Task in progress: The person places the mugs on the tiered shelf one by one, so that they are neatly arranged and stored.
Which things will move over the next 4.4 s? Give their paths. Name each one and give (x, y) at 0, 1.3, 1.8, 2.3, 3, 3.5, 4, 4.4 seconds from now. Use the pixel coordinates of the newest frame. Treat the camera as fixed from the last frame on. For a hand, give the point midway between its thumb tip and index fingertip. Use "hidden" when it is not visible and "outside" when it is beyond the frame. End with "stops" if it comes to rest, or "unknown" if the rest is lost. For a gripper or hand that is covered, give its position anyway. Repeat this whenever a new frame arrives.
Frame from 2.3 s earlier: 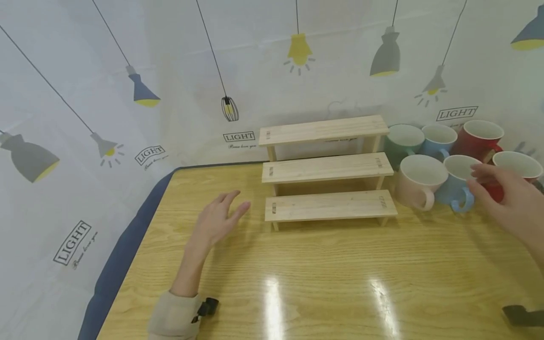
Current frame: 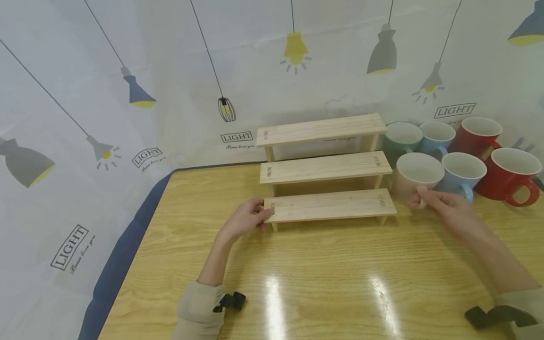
pink mug: (416, 178) hidden (433, 146) (414, 128) (369, 114) (333, 111) (308, 107) (291, 109)

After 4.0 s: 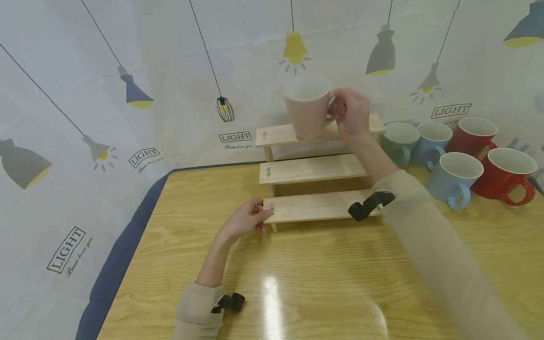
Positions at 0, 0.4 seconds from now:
pink mug: (308, 108) (290, 110)
right hand: (336, 103) (316, 103)

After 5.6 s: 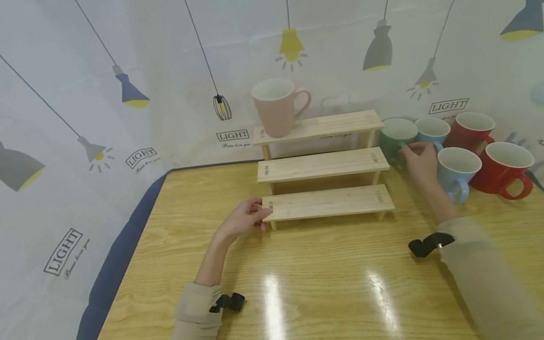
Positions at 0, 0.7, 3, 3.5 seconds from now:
green mug: (396, 140) (395, 138) (409, 95) hidden
right hand: (400, 148) (391, 152) (431, 108) unknown

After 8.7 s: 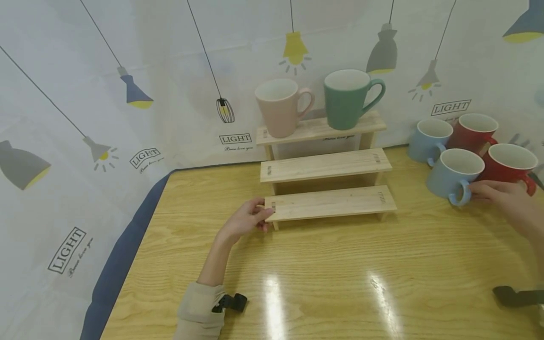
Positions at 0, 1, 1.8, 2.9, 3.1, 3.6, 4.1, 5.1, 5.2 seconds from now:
light blue mug: (456, 175) (456, 175) (462, 170) (417, 157) (399, 155) (356, 151) (323, 152) (289, 153) (287, 154)
right hand: (455, 186) (447, 193) (479, 188) (438, 174) (424, 171) (383, 161) (349, 159) (316, 152) (313, 152)

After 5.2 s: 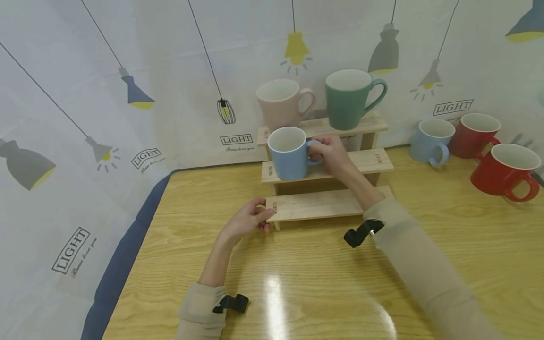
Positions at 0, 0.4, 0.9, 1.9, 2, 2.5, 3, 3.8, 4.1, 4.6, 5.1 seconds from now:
right hand: (314, 152) (314, 154) (310, 152) (351, 148) (356, 149) (398, 146) (437, 150) (436, 153) (430, 154) (428, 155) (440, 161)

